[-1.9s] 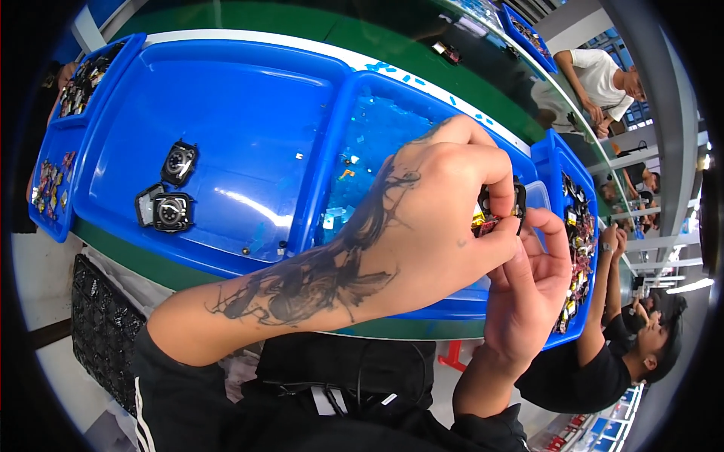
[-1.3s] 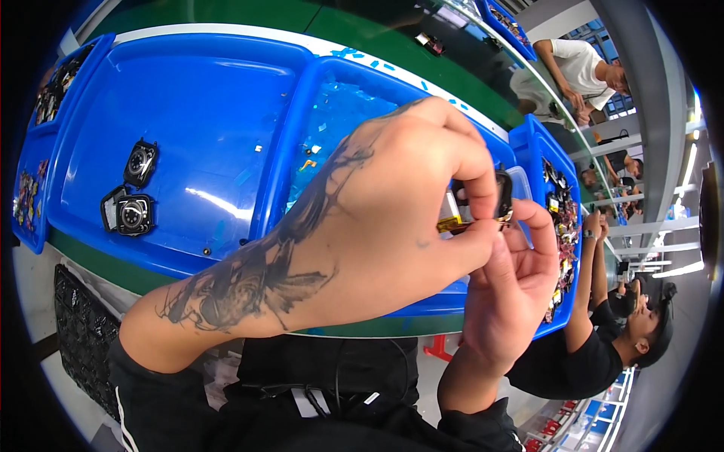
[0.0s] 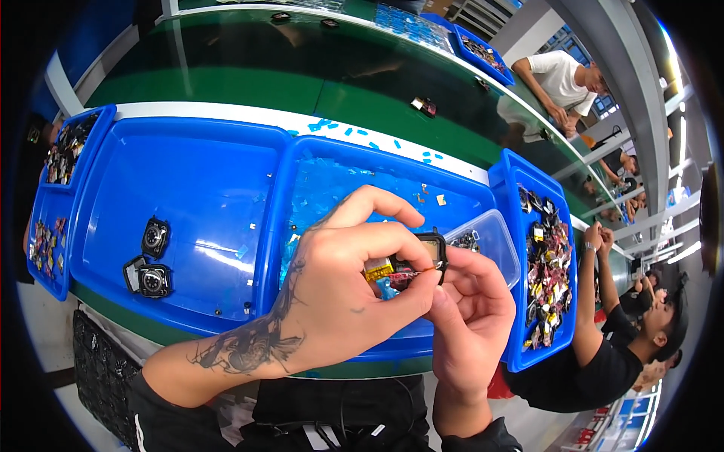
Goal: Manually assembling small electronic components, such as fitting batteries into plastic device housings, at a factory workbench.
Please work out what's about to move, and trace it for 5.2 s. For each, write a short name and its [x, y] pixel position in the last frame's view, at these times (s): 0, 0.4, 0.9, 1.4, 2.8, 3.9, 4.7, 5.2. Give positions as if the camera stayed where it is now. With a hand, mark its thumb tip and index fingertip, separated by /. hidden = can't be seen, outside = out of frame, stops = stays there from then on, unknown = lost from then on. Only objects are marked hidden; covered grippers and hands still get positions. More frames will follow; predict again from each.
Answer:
black watch housing with red circuit board and battery: [414, 262] [389, 262] [420, 262] [420, 260] [427, 270] [406, 263] [418, 262] [422, 257]
left hand: [424, 278]/[420, 267] [399, 275]/[397, 266] [418, 277]/[430, 263] [417, 276]/[426, 262] [423, 297]/[455, 240] [396, 286]/[405, 236] [407, 280]/[423, 241] [418, 287]/[423, 273]
right hand: [430, 294]/[448, 248] [397, 297]/[415, 252] [433, 297]/[446, 254] [431, 291]/[442, 252] [443, 277]/[466, 253] [421, 274]/[439, 275] [434, 286]/[456, 260] [439, 281]/[455, 256]

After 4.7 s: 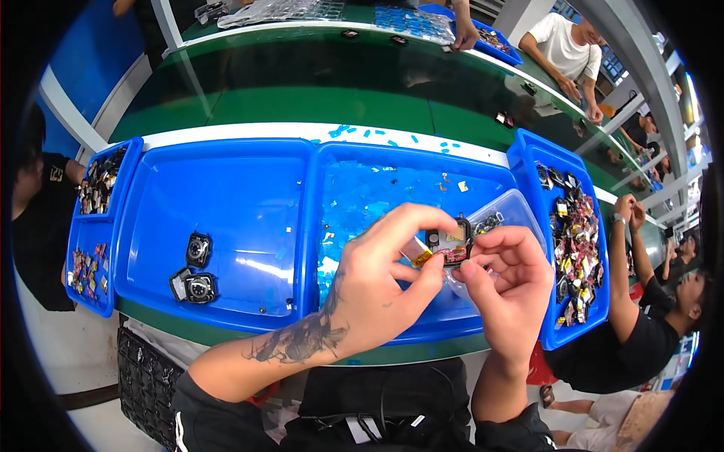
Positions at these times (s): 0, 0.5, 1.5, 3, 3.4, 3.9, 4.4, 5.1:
black watch housing with red circuit board and battery: [447, 244] [450, 239] [453, 256] [461, 268] [448, 269] [448, 264] [454, 262] [478, 260]
left hand: [438, 261]/[449, 224] [450, 268]/[452, 254] [449, 282]/[450, 271] [455, 292]/[460, 282] [458, 284]/[459, 274] [449, 283]/[458, 274] [440, 269]/[452, 263] [456, 249]/[461, 227]
right hand: [464, 266]/[482, 239] [468, 261]/[480, 235] [473, 275]/[477, 250] [472, 299]/[478, 266] [464, 297]/[482, 246] [467, 298]/[478, 244] [471, 289]/[480, 234] [481, 274]/[491, 219]

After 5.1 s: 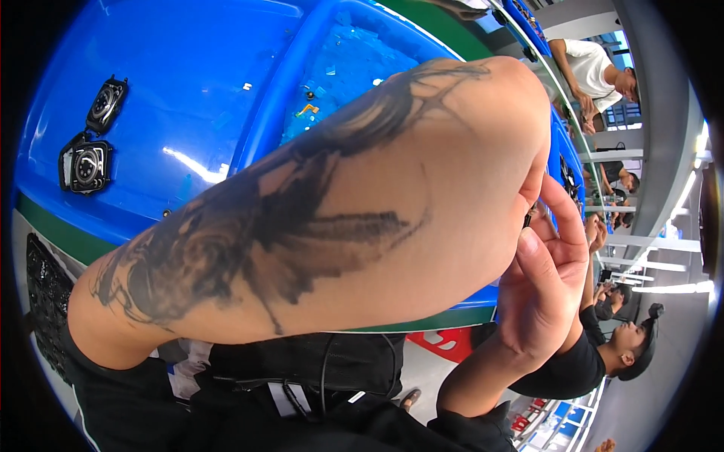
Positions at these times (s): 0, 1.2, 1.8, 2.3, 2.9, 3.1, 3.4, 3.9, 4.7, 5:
black watch housing with red circuit board and battery: [528, 217] hidden hidden hidden [552, 223] [549, 225] [541, 229] [529, 241] [507, 199] [502, 195]
left hand: [522, 190]/[544, 161] [526, 217]/[516, 209] [539, 203]/[529, 203] [553, 210]/[550, 204] [550, 236]/[543, 210] [516, 231]/[507, 214] [535, 233]/[528, 218] [490, 241]/[483, 228] [488, 203]/[508, 177] [497, 206]/[507, 189]
right hand: [520, 236]/[537, 172] [524, 242]/[547, 185] [532, 245]/[554, 185] [534, 238]/[556, 182] [537, 246]/[554, 203] [540, 252]/[543, 227] [548, 242]/[542, 224] [516, 253]/[533, 222] [508, 230]/[522, 206] [527, 218]/[515, 201]

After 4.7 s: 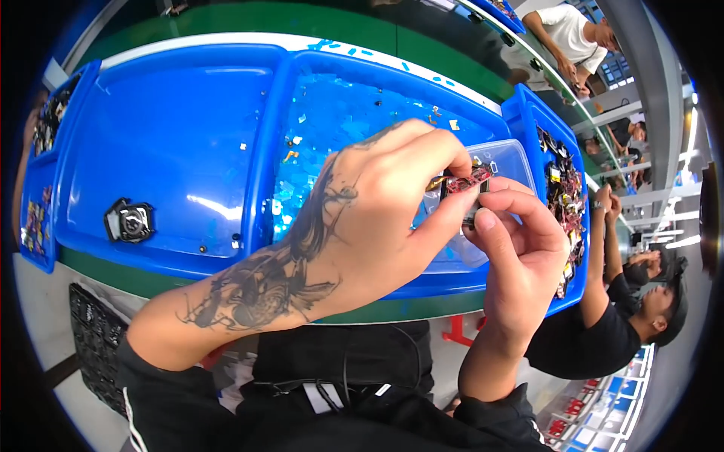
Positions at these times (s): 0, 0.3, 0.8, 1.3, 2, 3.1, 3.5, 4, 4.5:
black watch housing with red circuit board and battery: [469, 190] [465, 187] [472, 192] [465, 186] [466, 189] [465, 193] [479, 191] [459, 201] [463, 199]
left hand: [449, 197]/[461, 172] [456, 198]/[466, 182] [446, 225]/[466, 198] [457, 208]/[472, 173] [459, 210]/[466, 189] [456, 212]/[467, 184] [468, 208]/[474, 187] [454, 215]/[456, 202] [447, 218]/[442, 215]
right hand: [480, 216]/[488, 192] [496, 202]/[483, 189] [496, 201]/[487, 192] [499, 196]/[485, 192] [470, 218]/[491, 192] [498, 197]/[506, 178] [469, 240]/[503, 157] [454, 236]/[484, 163] [453, 251]/[481, 166]

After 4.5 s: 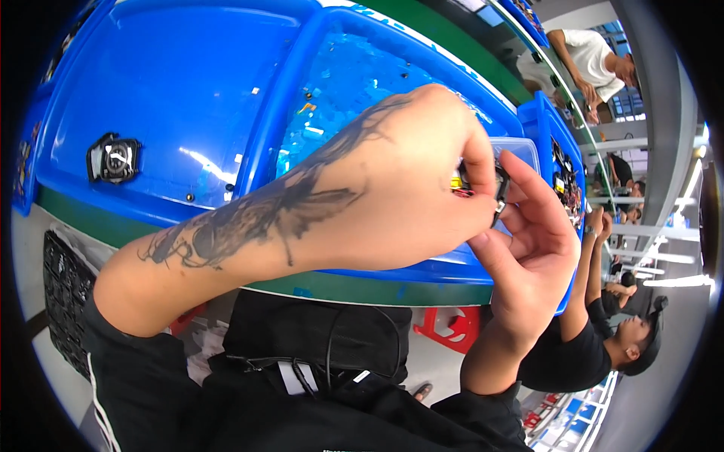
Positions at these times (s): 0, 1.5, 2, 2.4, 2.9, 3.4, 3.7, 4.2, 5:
black watch housing with red circuit board and battery: [484, 185] hidden [488, 188] [496, 184] hidden hidden hidden [498, 185] [505, 177]
left hand: [467, 202]/[461, 198] [497, 206]/[491, 190] [493, 196]/[495, 178] [495, 199]/[494, 180] unknown
right hand: [467, 237]/[505, 158] [476, 229]/[519, 157] [470, 224]/[512, 154] [469, 226]/[511, 156] [458, 227]/[508, 157] [461, 224]/[509, 157] [463, 221]/[515, 157] [475, 225]/[519, 157] [490, 215]/[536, 155]

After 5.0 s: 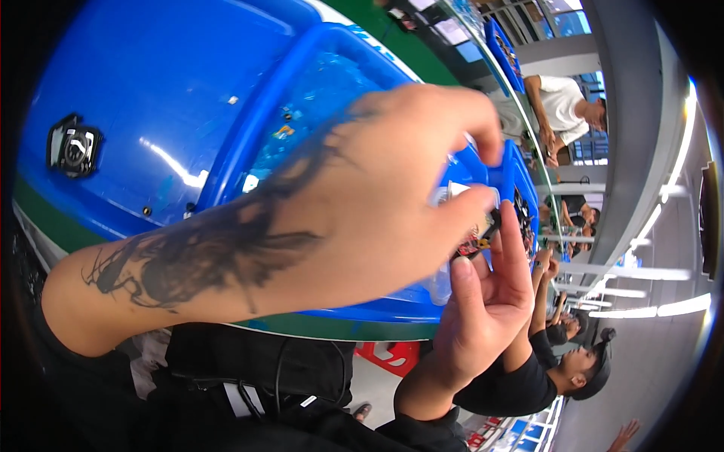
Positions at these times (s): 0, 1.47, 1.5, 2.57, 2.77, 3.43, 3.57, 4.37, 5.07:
black watch housing with red circuit board and battery: [477, 232] [473, 237] [470, 236] [394, 20] [391, 26] [606, 124] stops
black watch housing with red circuit board and battery: hidden hidden hidden hidden hidden hidden [524, 238] [531, 239] [544, 269]
left hand: [466, 203]/[473, 168] [437, 234]/[466, 200] [437, 234]/[461, 197] [377, 32]/[369, 9] [379, 31]/[370, 5] [431, 185]/[446, 174] [413, 178]/[439, 172] [399, 181]/[434, 168] [533, 293]/[528, 271]
right hand: [453, 262]/[505, 207] [440, 273]/[486, 214] [439, 273]/[485, 213] outside/[590, 433] unknown

